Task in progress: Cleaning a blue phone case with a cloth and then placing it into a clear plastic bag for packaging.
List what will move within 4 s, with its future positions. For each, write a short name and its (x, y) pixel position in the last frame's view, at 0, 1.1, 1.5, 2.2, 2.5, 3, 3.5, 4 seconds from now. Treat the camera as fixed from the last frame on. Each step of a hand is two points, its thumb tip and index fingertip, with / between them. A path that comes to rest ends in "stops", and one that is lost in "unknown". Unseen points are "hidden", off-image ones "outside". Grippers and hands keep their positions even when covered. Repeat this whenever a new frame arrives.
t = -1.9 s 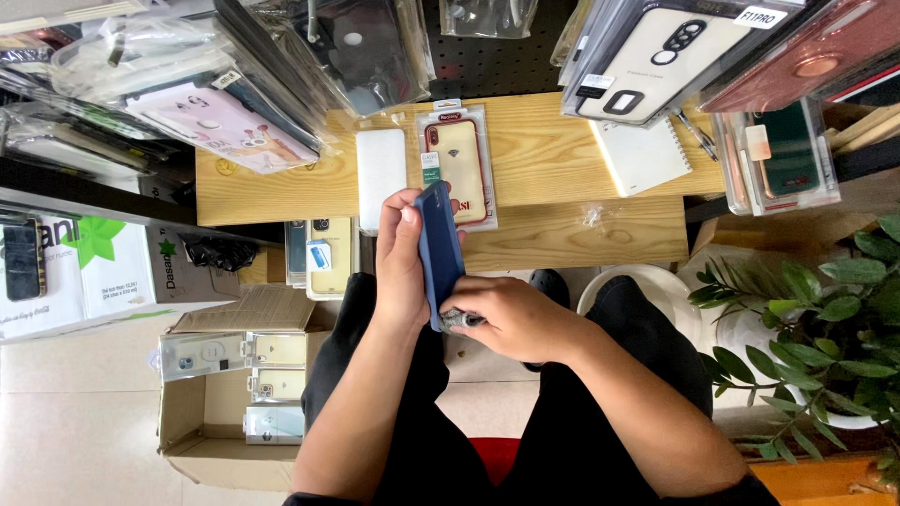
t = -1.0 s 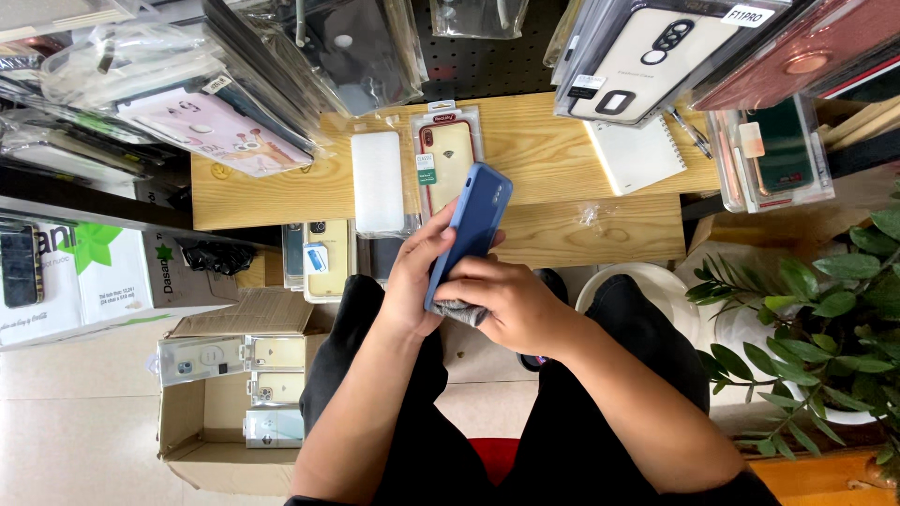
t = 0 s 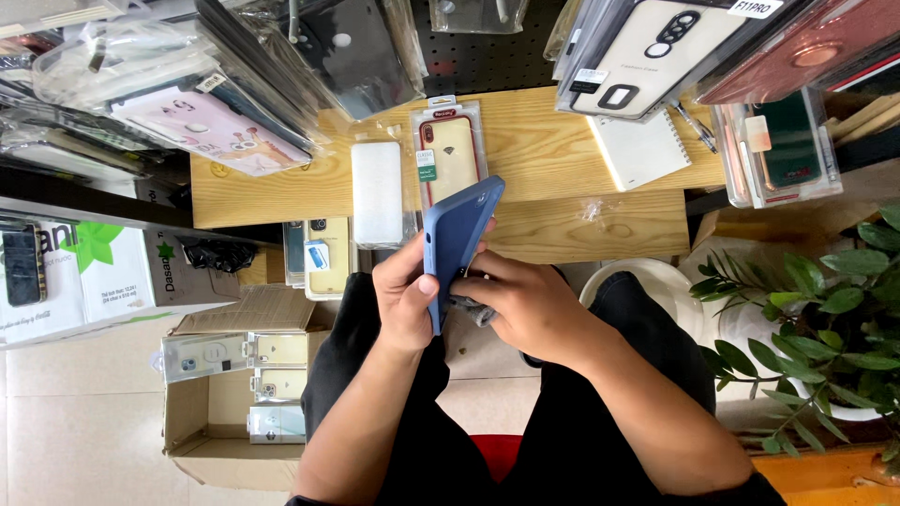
blue phone case: (456, 243) (504, 264) (476, 260) (378, 237) (387, 212) (390, 187) (388, 178) (468, 243)
gray cloth: (475, 305) (530, 239) (500, 255) (522, 269) (521, 274) (507, 267) (507, 257) (531, 223)
clear plastic bag with white insert: (377, 193) (377, 193) (377, 193) (383, 213) (378, 212) (380, 182) (380, 172) (395, 164)
left hand: (437, 274)/(436, 216) (514, 297)/(489, 214) (492, 292)/(458, 207) (387, 215)/(364, 191) (391, 184)/(372, 170) (393, 159)/(371, 151) (390, 155)/(369, 134) (443, 216)/(464, 156)
right hand: (474, 294)/(449, 293) (517, 219)/(516, 205) (500, 246)/(492, 230) (503, 234)/(504, 228) (497, 238)/(496, 232) (481, 247)/(476, 236) (488, 237)/(485, 226) (521, 196)/(527, 186)

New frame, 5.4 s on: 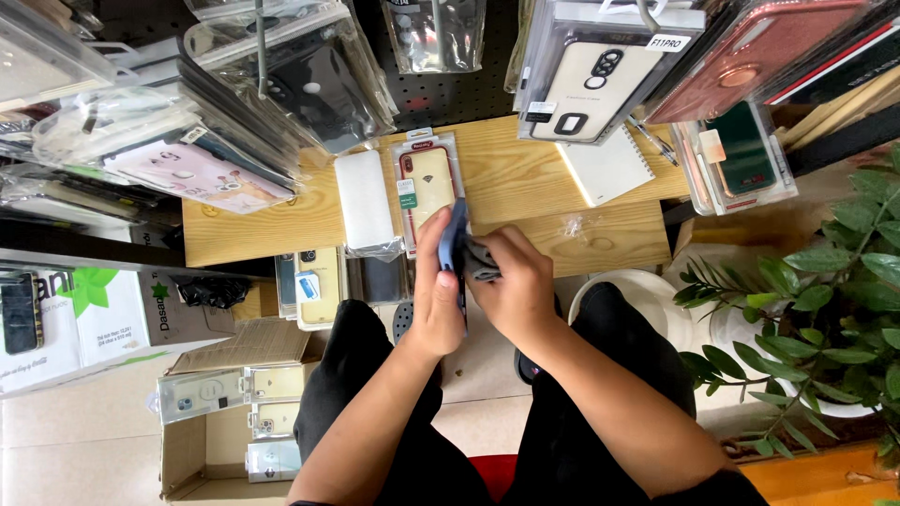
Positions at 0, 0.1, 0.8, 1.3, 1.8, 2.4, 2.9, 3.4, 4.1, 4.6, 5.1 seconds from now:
blue phone case: (454, 256) (437, 257) (410, 248) (390, 245) (398, 237) (443, 251) (470, 304) (442, 291) (408, 253) (457, 262) (463, 268)
gray cloth: (478, 260) (467, 269) (451, 302) (517, 270) (493, 288) (501, 293) (511, 265) (458, 315) (495, 311) (498, 260) (484, 291)
left hand: (443, 276)/(444, 212) (420, 271)/(421, 204) (378, 263)/(382, 199) (329, 234)/(350, 175) (339, 224)/(354, 174) (407, 224)/(394, 194) (480, 253)/(479, 217) (437, 228)/(430, 221) (396, 223)/(373, 217) (461, 257)/(468, 249) (458, 266)/(463, 259)
right hand: (470, 250)/(471, 242) (462, 269)/(460, 259) (436, 306)/(440, 307) (496, 239)/(495, 239) (466, 273)/(469, 251) (485, 276)/(492, 258) (492, 249)/(493, 228) (442, 318)/(430, 299) (478, 285)/(472, 263) (485, 254)/(486, 234) (481, 281)/(471, 261)

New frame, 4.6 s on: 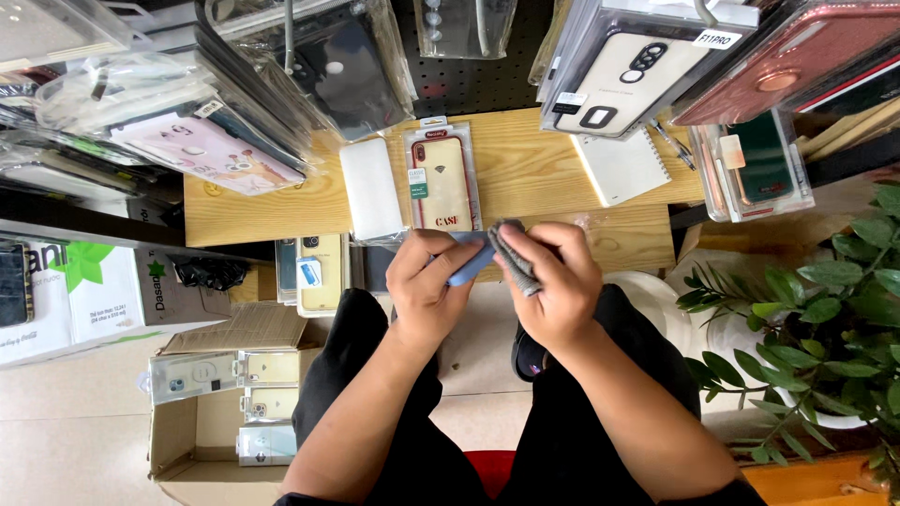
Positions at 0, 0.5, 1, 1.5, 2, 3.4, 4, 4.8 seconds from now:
blue phone case: (471, 257) (479, 264) (477, 266) (415, 246) (409, 236) (442, 224) (434, 220) (447, 227)
gray cloth: (515, 257) (500, 289) (524, 260) (490, 270) (500, 275) (522, 258) (506, 280) (542, 240)
left hand: (476, 252)/(484, 244) (474, 262)/(479, 254) (477, 257)/(477, 253) (400, 226)/(399, 239) (351, 204)/(346, 189) (418, 235)/(428, 216) (433, 239)/(436, 232) (403, 240)/(426, 210)
right hand: (501, 250)/(504, 230) (497, 278)/(488, 257) (517, 234)/(512, 215) (472, 244)/(474, 226) (488, 253)/(492, 234) (519, 246)/(522, 224) (494, 272)/(502, 253) (551, 216)/(545, 202)

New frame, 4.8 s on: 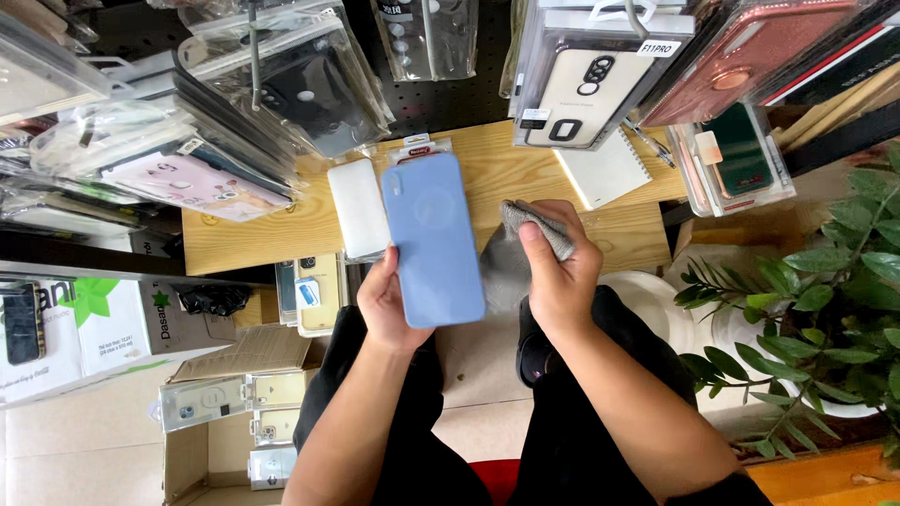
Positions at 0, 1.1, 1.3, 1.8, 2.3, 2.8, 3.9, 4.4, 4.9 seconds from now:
blue phone case: (432, 239) (422, 233) (402, 225) (395, 218) (395, 217) (485, 283) (475, 280) (441, 252) (456, 252)
gray cloth: (520, 246) (480, 277) (475, 285) (485, 267) (491, 276) (504, 224) (497, 232) (436, 310) (438, 295)
left hand: (390, 254)/(410, 224) (387, 237)/(404, 204) (367, 234)/(380, 200) (368, 228)/(377, 185) (369, 233)/(382, 200) (468, 267)/(496, 274) (447, 269)/(459, 296) (394, 232)/(442, 243) (404, 232)/(469, 223)
right hand: (526, 222)/(521, 208) (463, 279)/(461, 254) (453, 280)/(450, 263) (487, 229)/(483, 244) (490, 238)/(485, 239) (496, 223)/(497, 203) (505, 227)/(496, 217) (428, 326)/(411, 313) (451, 288)/(425, 278)

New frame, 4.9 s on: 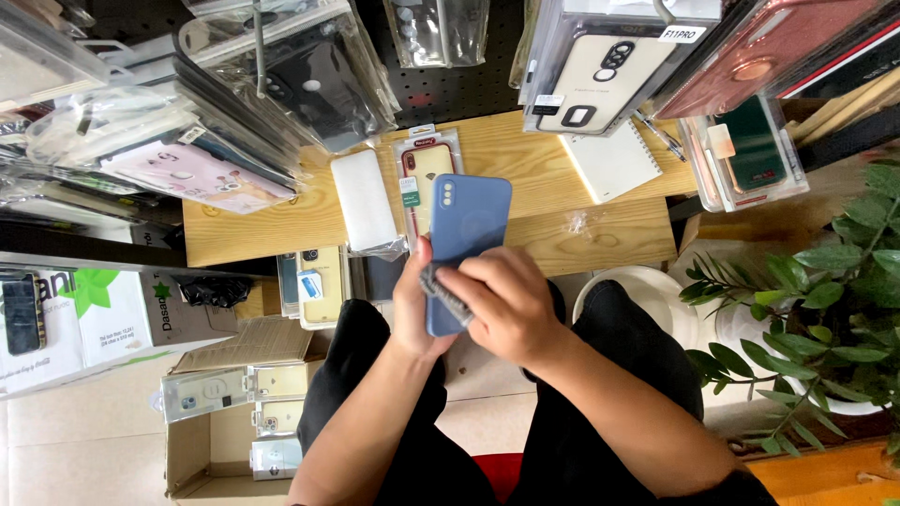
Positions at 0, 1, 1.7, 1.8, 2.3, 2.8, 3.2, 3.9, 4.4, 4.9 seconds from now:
blue phone case: (464, 247) (437, 242) (453, 246) (471, 258) (495, 280) (453, 267) (392, 228) (487, 292) (481, 282) (420, 229)
gray cloth: (447, 292) (431, 316) (449, 302) (481, 282) (545, 216) (467, 246) (418, 319) (497, 238) (488, 240) (438, 276)
left hand: (412, 227)/(477, 217) (386, 222)/(460, 221) (410, 234)/(452, 227) (438, 249)/(465, 254) (486, 276)/(480, 305) (420, 252)/(455, 264) (357, 233)/(388, 244) (478, 274)/(475, 223) (466, 268)/(470, 220) (372, 239)/(382, 189)
right hand: (461, 285)/(434, 274) (436, 323)/(407, 321) (465, 290)/(436, 280) (485, 262)/(465, 248) (545, 210)/(546, 193) (451, 282)/(447, 255) (422, 339)/(400, 324) (481, 263)/(470, 240) (484, 247)/(479, 213) (434, 297)/(403, 276)

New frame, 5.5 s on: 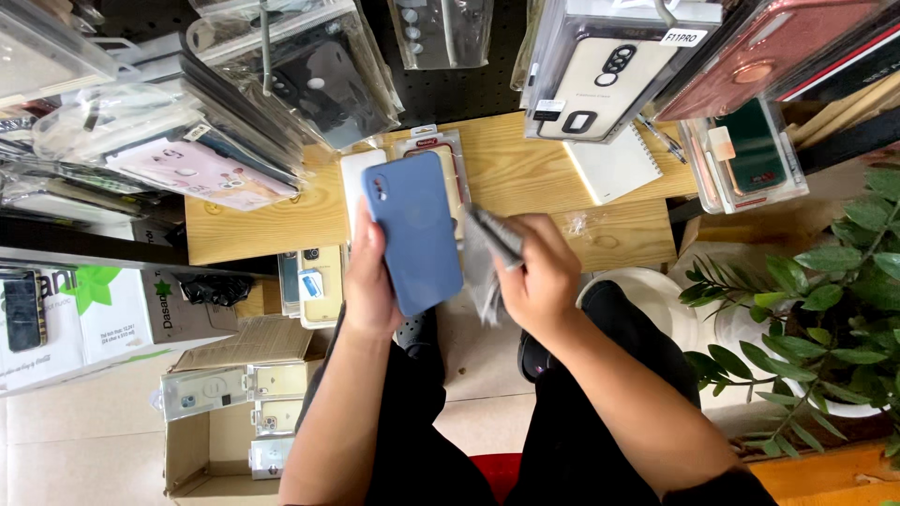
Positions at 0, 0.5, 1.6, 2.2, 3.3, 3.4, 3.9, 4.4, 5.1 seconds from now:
blue phone case: (413, 233) (460, 254) (413, 229) (421, 230) (455, 258) (437, 239) (401, 225) (486, 245) (473, 261)
gray cloth: (487, 259) (491, 231) (420, 319) (422, 311) (470, 241) (456, 260) (444, 336) (514, 244) (541, 210)
left hand: (376, 225)/(374, 174) (427, 254)/(432, 205) (370, 219)/(418, 195) (376, 221)/(441, 213) (423, 259)/(430, 206) (400, 247)/(406, 197) (380, 237)/(372, 181) (480, 288)/(492, 244) (448, 268)/(457, 205)
right hand: (497, 238)/(493, 228) (496, 231)/(489, 212) (431, 315)/(404, 315) (433, 307)/(409, 305) (475, 249)/(463, 228) (452, 274)/(436, 256) (450, 306)/(421, 305) (518, 235)/(509, 214) (540, 198)/(547, 180)

